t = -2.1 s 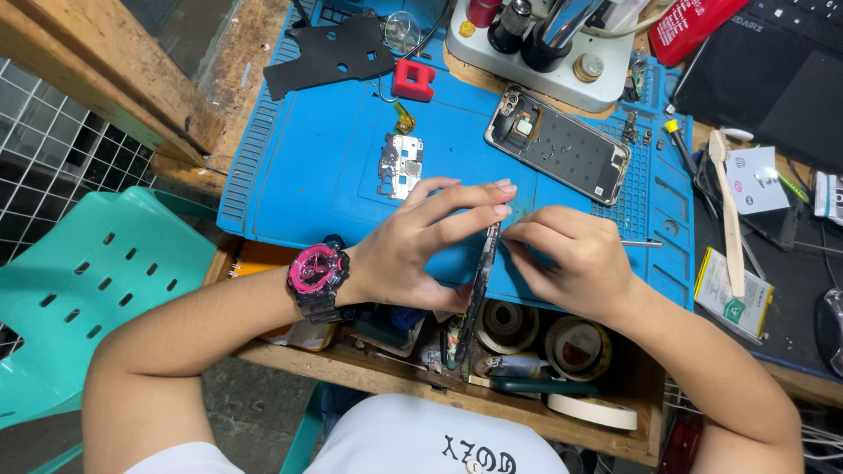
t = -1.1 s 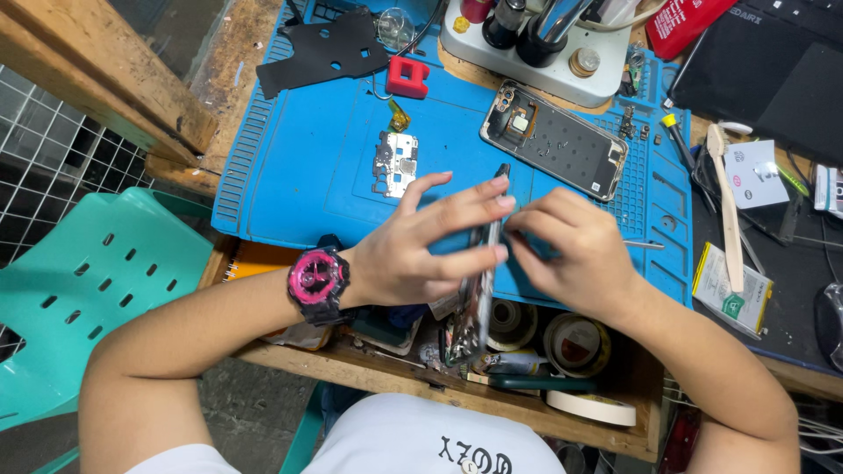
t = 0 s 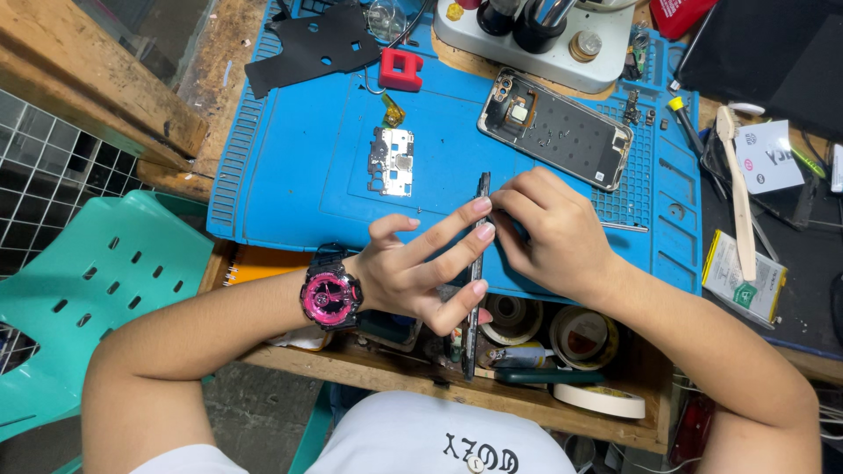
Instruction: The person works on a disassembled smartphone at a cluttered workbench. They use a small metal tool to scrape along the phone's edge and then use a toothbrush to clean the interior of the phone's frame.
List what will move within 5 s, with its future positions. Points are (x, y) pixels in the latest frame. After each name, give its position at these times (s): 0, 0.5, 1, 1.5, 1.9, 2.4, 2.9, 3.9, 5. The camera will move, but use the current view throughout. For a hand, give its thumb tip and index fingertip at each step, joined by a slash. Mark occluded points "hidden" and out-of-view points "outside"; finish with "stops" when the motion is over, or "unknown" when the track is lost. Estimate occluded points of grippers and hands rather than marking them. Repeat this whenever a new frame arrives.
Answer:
slim metal scraping tool: (622, 226) (619, 232) (614, 229) (613, 232) (613, 231) (613, 234) (612, 265) (619, 228) (623, 251)
left hand: (479, 311)/(473, 289) (480, 309)/(473, 289) (478, 308)/(472, 288) (476, 305)/(472, 282) (475, 308)/(471, 283) (474, 306)/(470, 286) (465, 296)/(470, 286) (479, 307)/(478, 285) (483, 305)/(477, 285)
right hand: (497, 220)/(495, 203) (495, 222)/(494, 204) (493, 216)/(491, 200) (494, 220)/(490, 201) (494, 216)/(491, 202) (494, 218)/(494, 204) (490, 260)/(484, 243) (499, 216)/(496, 202) (500, 262)/(494, 246)

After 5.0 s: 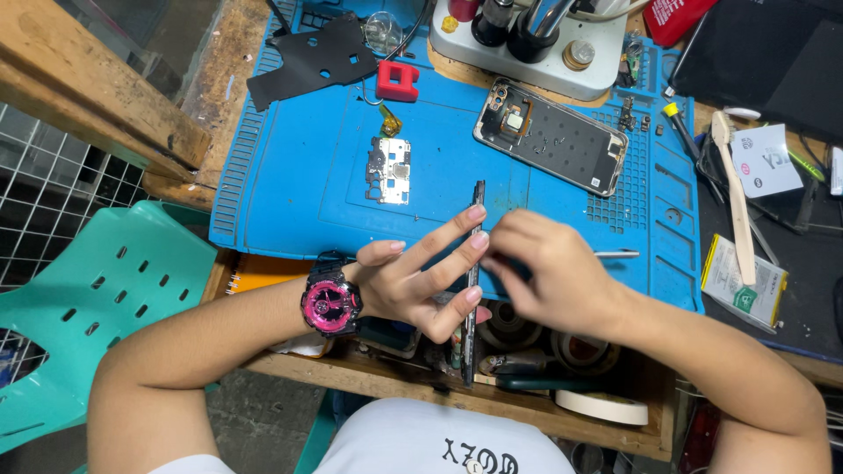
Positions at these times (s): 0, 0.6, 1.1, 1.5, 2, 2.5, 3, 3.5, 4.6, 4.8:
thin black phone frame: (473, 280) (469, 279) (467, 277) (470, 283) (472, 280) (472, 282) (474, 285) (472, 283) (476, 298) (477, 291)
slim metal scraping tool: (614, 254) (609, 252) (609, 245) (610, 309) (615, 241) (612, 251) (613, 252) (613, 263) (642, 205) (631, 206)
left hand: (476, 311)/(469, 291) (468, 304)/(462, 293) (461, 299)/(464, 292) (455, 286)/(466, 299) (473, 310)/(466, 291) (467, 313)/(466, 298) (472, 315)/(471, 297) (469, 315)/(470, 294) (480, 343)/(490, 316) (464, 384)/(494, 309)
right hand: (493, 268)/(487, 252) (492, 257)/(486, 245) (490, 254)/(483, 238) (485, 332)/(479, 316) (494, 245)/(490, 228) (493, 246)/(486, 226) (491, 247)/(488, 228) (489, 265)/(485, 246) (513, 201)/(513, 189) (508, 201)/(503, 189)

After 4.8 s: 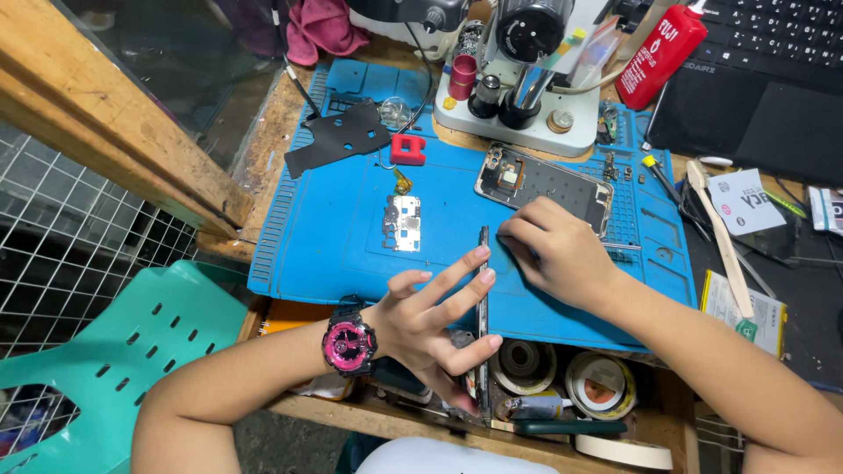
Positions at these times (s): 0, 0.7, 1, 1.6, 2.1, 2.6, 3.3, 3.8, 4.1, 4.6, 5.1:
thin black phone frame: (482, 323) (482, 251) (489, 247) stops
slim metal scraping tool: (619, 246) (631, 225) (617, 224) (617, 233) (616, 235) (620, 287) (613, 233) (615, 296) (617, 255) (614, 259) (614, 267)
left hand: (474, 413)/(497, 338) (500, 338)/(491, 259) (501, 334)/(502, 254) (501, 334)/(499, 257) (498, 333)/(498, 257) (490, 332)/(500, 259) (496, 335)/(500, 258) (493, 334)/(500, 258) (497, 334)/(501, 258) (497, 333)/(499, 257) (493, 328)/(500, 255)
right hand: (509, 245)/(504, 234) (525, 236)/(515, 222) (514, 231)/(508, 221) (511, 229)/(508, 222) (509, 232)/(505, 225) (515, 307)/(496, 279) (509, 230)/(504, 219) (511, 328)/(498, 312) (510, 260)/(507, 249) (508, 258)/(503, 245) (508, 272)/(501, 258)

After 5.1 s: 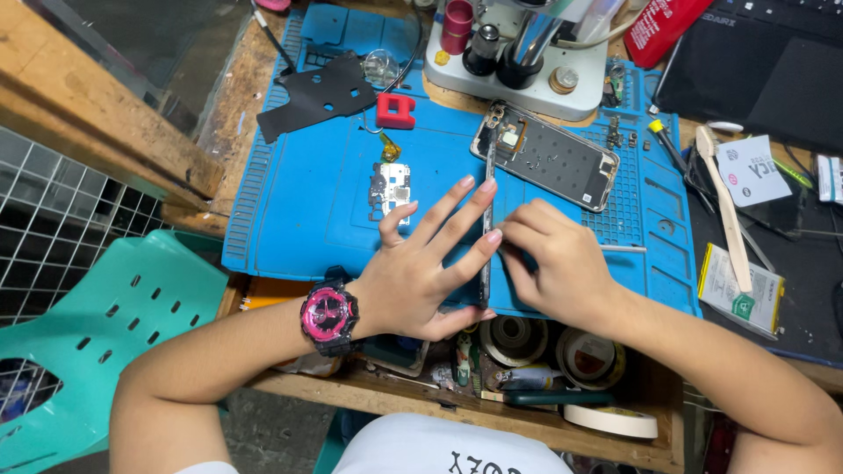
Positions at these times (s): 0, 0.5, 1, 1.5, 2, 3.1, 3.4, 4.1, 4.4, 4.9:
slim metal scraping tool: (620, 248) (625, 253) (620, 248) (624, 274) (623, 242) (624, 304) (623, 244) (618, 239) (619, 250) (619, 284)
right hand: (507, 251)/(500, 237) (510, 263)/(508, 248) (506, 257)/(501, 240) (510, 292)/(499, 271) (510, 247)/(503, 232) (508, 310)/(499, 299) (512, 253)/(513, 243) (507, 240)/(502, 226) (506, 248)/(500, 233) (508, 303)/(501, 293)

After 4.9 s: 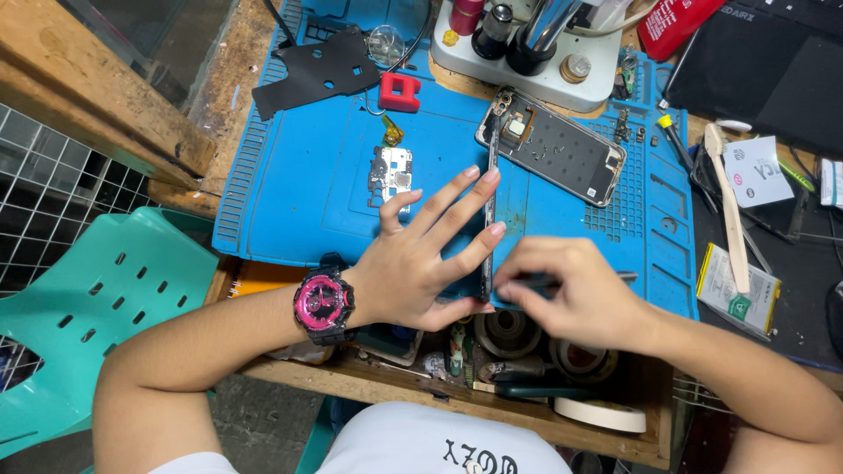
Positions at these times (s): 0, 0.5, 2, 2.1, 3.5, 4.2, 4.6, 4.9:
slim metal scraping tool: (624, 276) (624, 255) (627, 270) (629, 265) (631, 243) (629, 241) (628, 244) (629, 255)
right hand: (508, 292)/(502, 282) (505, 255)/(503, 237) (513, 296)/(504, 283) (511, 288)/(505, 277) (509, 237)/(508, 226) (509, 223)/(507, 213) (509, 225)/(505, 212) (508, 238)/(507, 225)

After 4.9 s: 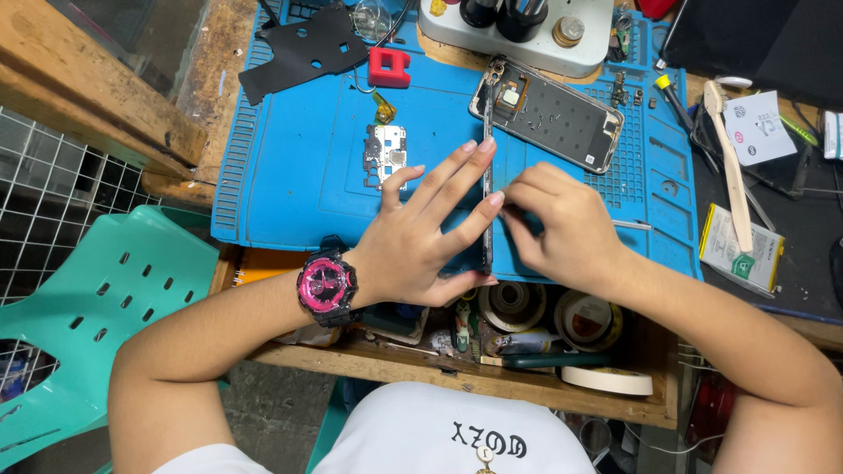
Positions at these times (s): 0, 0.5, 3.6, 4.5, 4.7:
thin black phone frame: (487, 183) (489, 182) (503, 165) stops
slim metal scraping tool: (630, 224) (632, 267) (612, 241) (606, 247) (606, 245)
right hand: (506, 214)/(505, 200) (511, 280)/(499, 266) (491, 271)/(493, 255) stops

